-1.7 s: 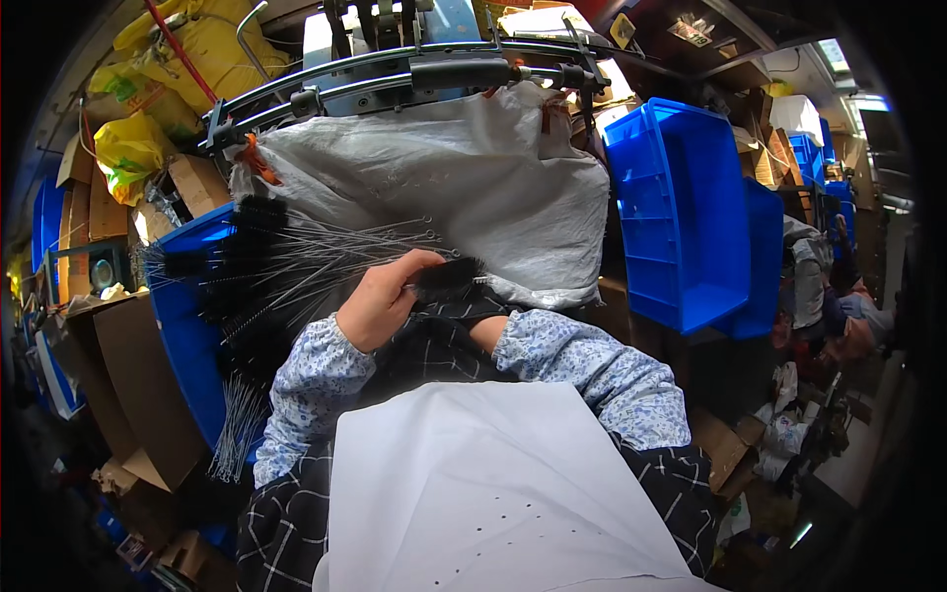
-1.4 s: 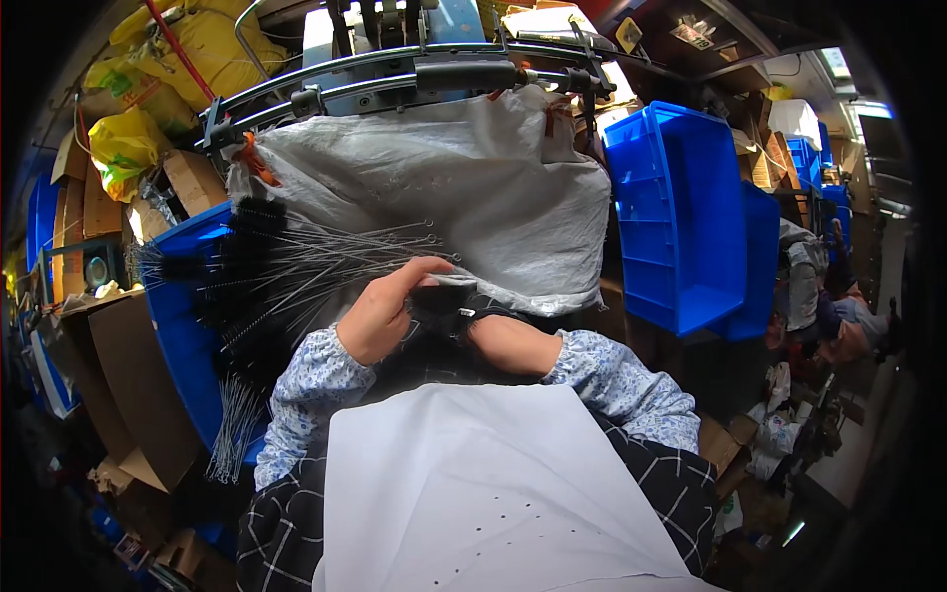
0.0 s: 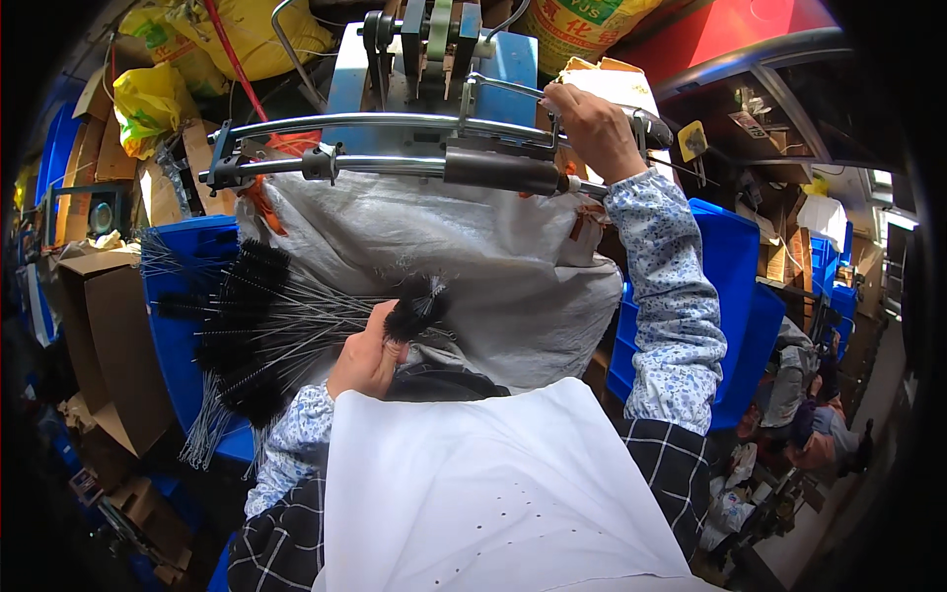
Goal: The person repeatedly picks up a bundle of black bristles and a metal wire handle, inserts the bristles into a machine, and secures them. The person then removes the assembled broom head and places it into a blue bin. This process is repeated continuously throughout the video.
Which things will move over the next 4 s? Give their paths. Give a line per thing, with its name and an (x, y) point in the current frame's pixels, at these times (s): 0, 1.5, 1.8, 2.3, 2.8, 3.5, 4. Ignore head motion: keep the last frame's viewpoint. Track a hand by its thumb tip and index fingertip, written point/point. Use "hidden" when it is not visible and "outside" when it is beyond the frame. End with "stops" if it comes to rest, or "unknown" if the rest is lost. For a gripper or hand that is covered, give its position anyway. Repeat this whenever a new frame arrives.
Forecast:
black bristle wire brush: (411, 314) (417, 348) (421, 392) (396, 390) (390, 405) (408, 401) (533, 350)
silver wrench: (518, 87) (509, 374) (480, 423) hidden hidden hidden hidden
left hand: (401, 333)/(401, 304) (397, 377)/(397, 372) (392, 399)/(387, 385) (377, 411)/(373, 401) (378, 415)/(372, 406) (392, 414)/(390, 407) (169, 326)/(161, 300)
right hand: (554, 106)/(558, 96) (545, 384)/(548, 374) (496, 436)/(504, 433) (438, 401)/(426, 391) (420, 409)/(395, 406) (471, 426)/(463, 386) (544, 341)/(536, 315)

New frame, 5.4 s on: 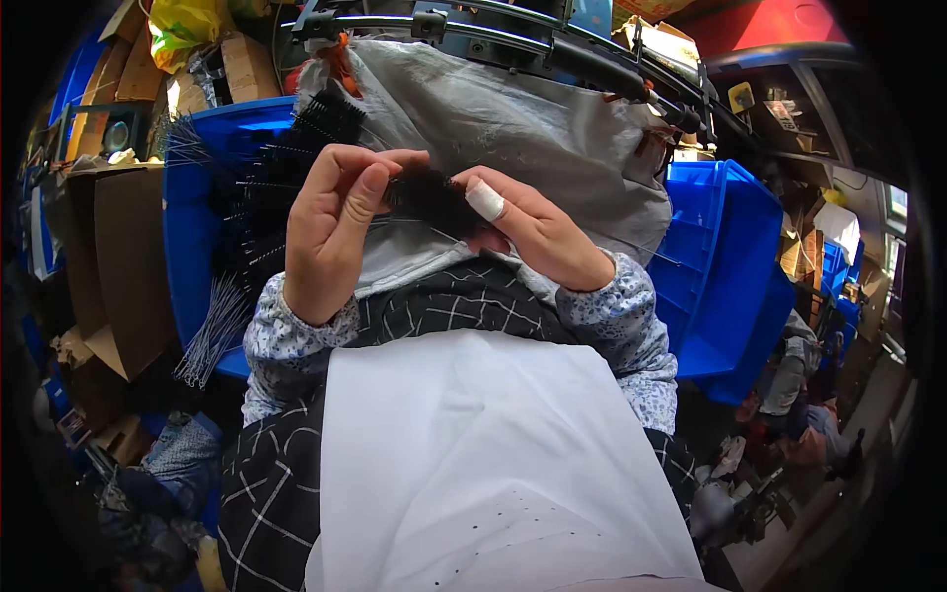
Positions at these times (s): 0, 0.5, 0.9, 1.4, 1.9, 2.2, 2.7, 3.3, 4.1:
black bristle wire brush: (444, 204) (639, 45) (608, 12) (607, 13) (604, 8) (606, 7) (610, 6) outside outside
black bristle wire brush: hidden hidden hidden hidden (320, 190) (315, 178) (300, 198) (201, 289) (273, 221)
sliding machine carriage with dark cylindrical sleeve: (595, 64) (595, 64) (595, 64) (595, 64) (595, 64) (595, 64) (594, 70) (571, 59) (512, 42)
left hand: (377, 173)/(394, 165) (254, 245)/(247, 240) (257, 266)/(254, 279) (249, 235)/(252, 238) (288, 218)/(289, 210) (274, 194)/(272, 188) (220, 221)/(224, 210) (74, 334)/(89, 298) (146, 229)/(174, 199)
right hand: (473, 196)/(444, 202) (641, 48)/(644, 31) (611, 17)/(615, 6) (610, 19)/(614, 9) (622, 20)/outside (615, 20)/(613, 0) (625, 39)/(643, 24) (608, 26)/(623, 12) (560, 8)/outside

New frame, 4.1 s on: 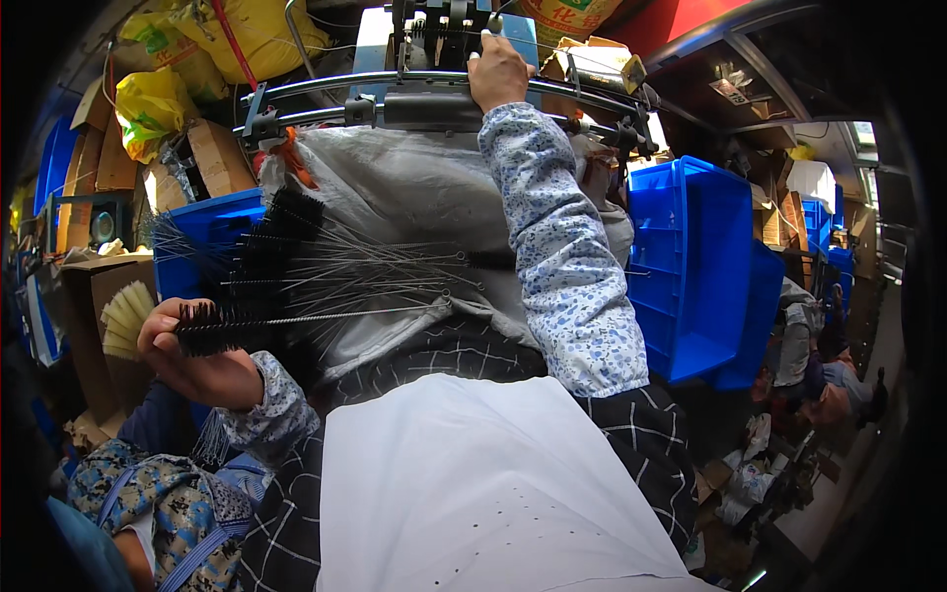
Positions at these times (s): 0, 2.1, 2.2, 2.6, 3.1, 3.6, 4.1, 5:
black bristle wire brush: (462, 24) (507, 50) (506, 44) (517, 38) (520, 37) (526, 43) hidden hidden
black bristle wire brush: (252, 324) (323, 273) (324, 269) (358, 274) (399, 274) (384, 268) (417, 265) (521, 107)
sliding machine carriage with dark cylindrical sleeve: (431, 110) (525, 103) (525, 101) (526, 104) (532, 104) (527, 107) (501, 114) (501, 114)
left hand: (156, 344)/(172, 316) (259, 247)/(274, 238) (257, 246)/(271, 237) (294, 238)/(311, 232) (342, 231)/(354, 232) (328, 230)/(344, 229) (358, 226)/(373, 227) (220, 295)/(218, 296)
right hand: (475, 56)/(483, 44) (553, 63)/(562, 47) (554, 60)/(563, 47) (553, 55)/(559, 43) (556, 55)/(561, 46) (576, 52)/(575, 45) (537, 226)/(528, 210) (530, 118)/(528, 99)

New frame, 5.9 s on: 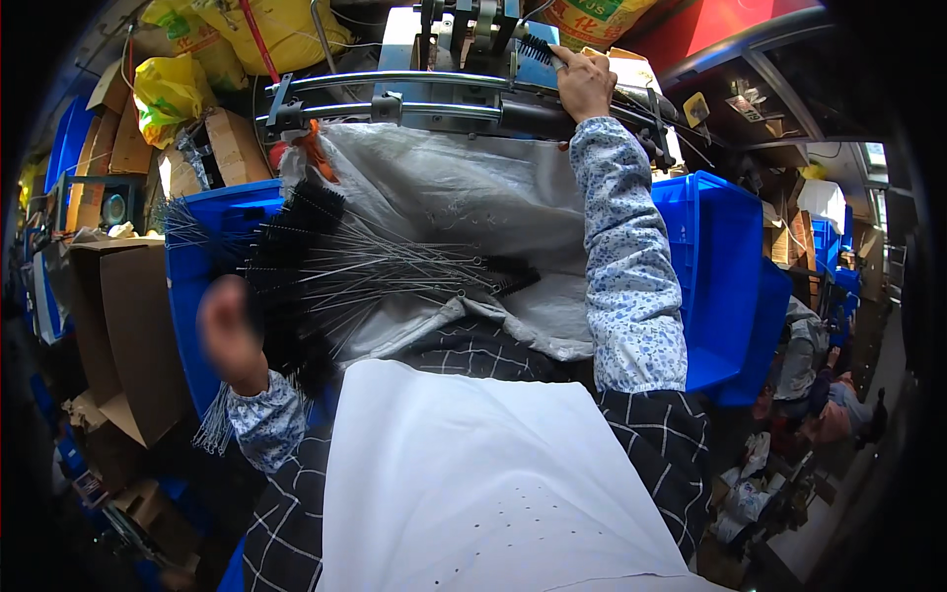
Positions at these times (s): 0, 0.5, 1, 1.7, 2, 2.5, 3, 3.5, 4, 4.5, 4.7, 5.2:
black bristle wire brush: (547, 56) (554, 48) (545, 45) (522, 39) (504, 28) (491, 26) (553, 45) (542, 224) hidden hidden hidden hidden
black bristle wire brush: hidden (244, 281) (169, 325) (264, 309) (279, 309) (308, 302) (299, 273) (354, 244) (543, 79) (549, 55) (547, 52) (552, 46)
black bristle wire brush: hidden hidden hidden hidden hidden hidden hidden hidden hidden (285, 272) (283, 274) (235, 285)
sliding machine carriage with dark cylindrical sleeve: (539, 117) (539, 117) (534, 116) (505, 109) (478, 110) (460, 109) (552, 115) (544, 120) stops
left hand: (229, 298)/(236, 292) (177, 303)/(184, 290) (91, 373)/(89, 354) (168, 304)/(177, 294) (180, 296)/(189, 285) (214, 279)/(226, 266) (202, 269)/(208, 249) (248, 231)/(262, 212) (211, 262)/(210, 250) (233, 269)/(238, 273) (229, 269)/(233, 275) (151, 298)/(158, 283)
right hand: (556, 61)/(553, 49) (568, 63)/(568, 40) (565, 74)/(577, 57) (543, 65)/(555, 46) (519, 61)/(532, 44) (503, 59)/(513, 45) (593, 56)/(599, 47) (619, 194)/(607, 172) (548, 85)/(547, 72) (555, 60)/(554, 47) (559, 60)/(552, 46) (569, 67)/(585, 44)

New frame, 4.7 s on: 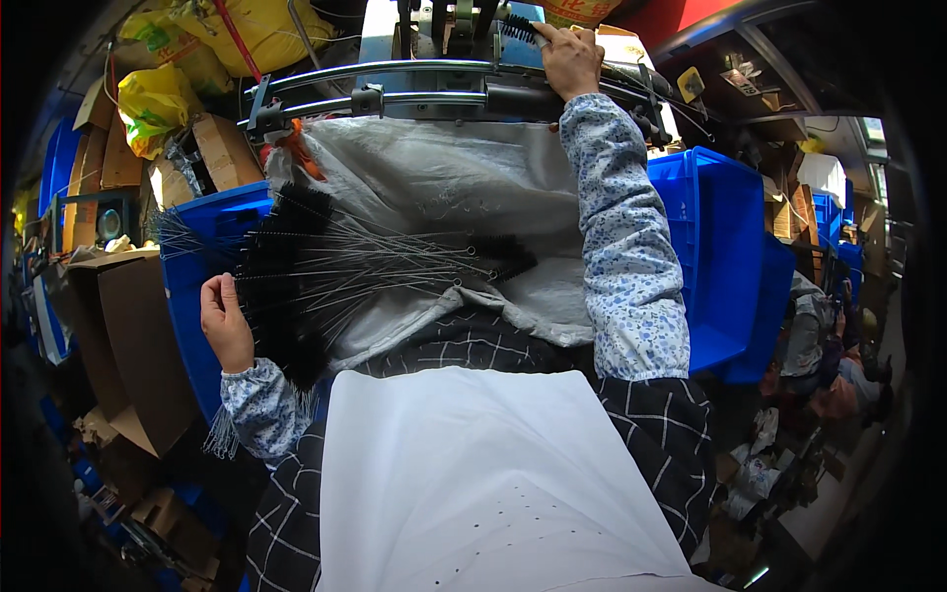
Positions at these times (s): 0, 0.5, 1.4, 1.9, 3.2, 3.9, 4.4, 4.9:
black bristle wire brush: (531, 33) (536, 25) (498, 20) (460, 12) hidden hidden hidden hidden
black bristle wire brush: (278, 275) (232, 291) (207, 349) (253, 321) (440, 217) (535, 34) stops
black bristle wire brush: hidden hidden hidden hidden hidden (284, 266) (235, 286) (186, 341)
sliding machine carriage with dark cylindrical sleeve: (525, 101) (525, 101) (484, 96) (432, 94) (527, 99) stops
left hand: (225, 275)/(230, 281) (152, 312)/(157, 297) (117, 378)/(120, 364) (148, 328)/(163, 307) (364, 220)/(374, 213) (237, 269)/(241, 271) (159, 309)/(164, 295) (116, 374)/(115, 349)
right hand: (544, 40)/(536, 26) (555, 46)/(570, 22) (523, 45)/(534, 24) (476, 41)/(486, 28) (465, 233)/(465, 224) (539, 39)/(537, 26) stops

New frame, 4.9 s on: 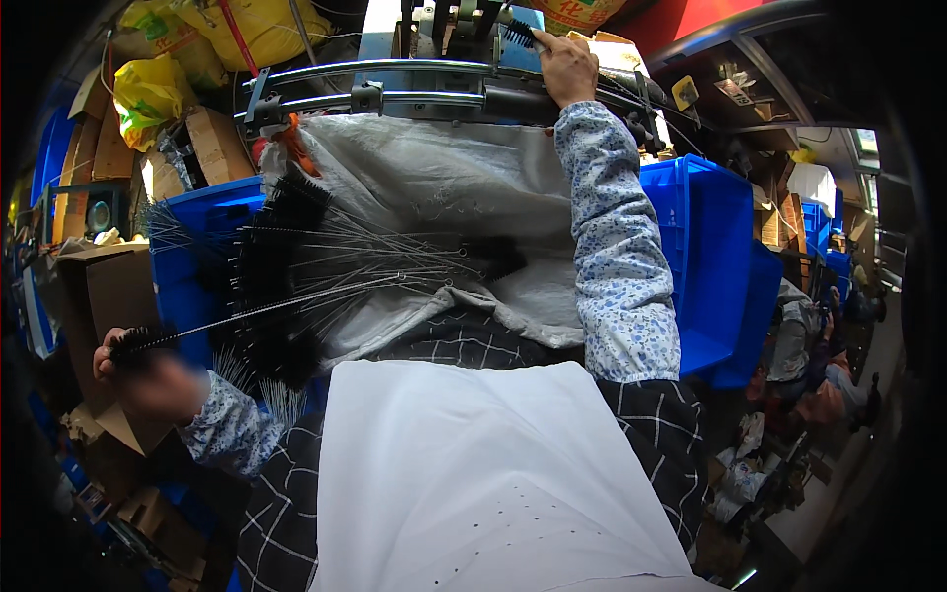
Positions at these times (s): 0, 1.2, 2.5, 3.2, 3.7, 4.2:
black bristle wire brush: (531, 37) (506, 26) (529, 28) hidden hidden hidden
black bristle wire brush: (178, 336) (243, 310) (254, 290) (421, 207) (541, 47) (531, 38)
black bristle wire brush: hidden hidden hidden hidden (281, 232) (257, 254)
sliding machine carriage with dark cylindrical sleeve: (524, 101) (493, 99) (531, 100) stops
left hand: (105, 368)/(105, 342) (154, 313)/(168, 292) (156, 305)/(160, 283) (329, 206)/(336, 194) (237, 238)/(238, 239) (190, 250)/(198, 255)
right hand: (538, 44)/(536, 32) (532, 50)/(542, 31) (559, 55)/(569, 38) (485, 223)/(468, 196) (547, 48)/(547, 38) (543, 46)/(537, 30)

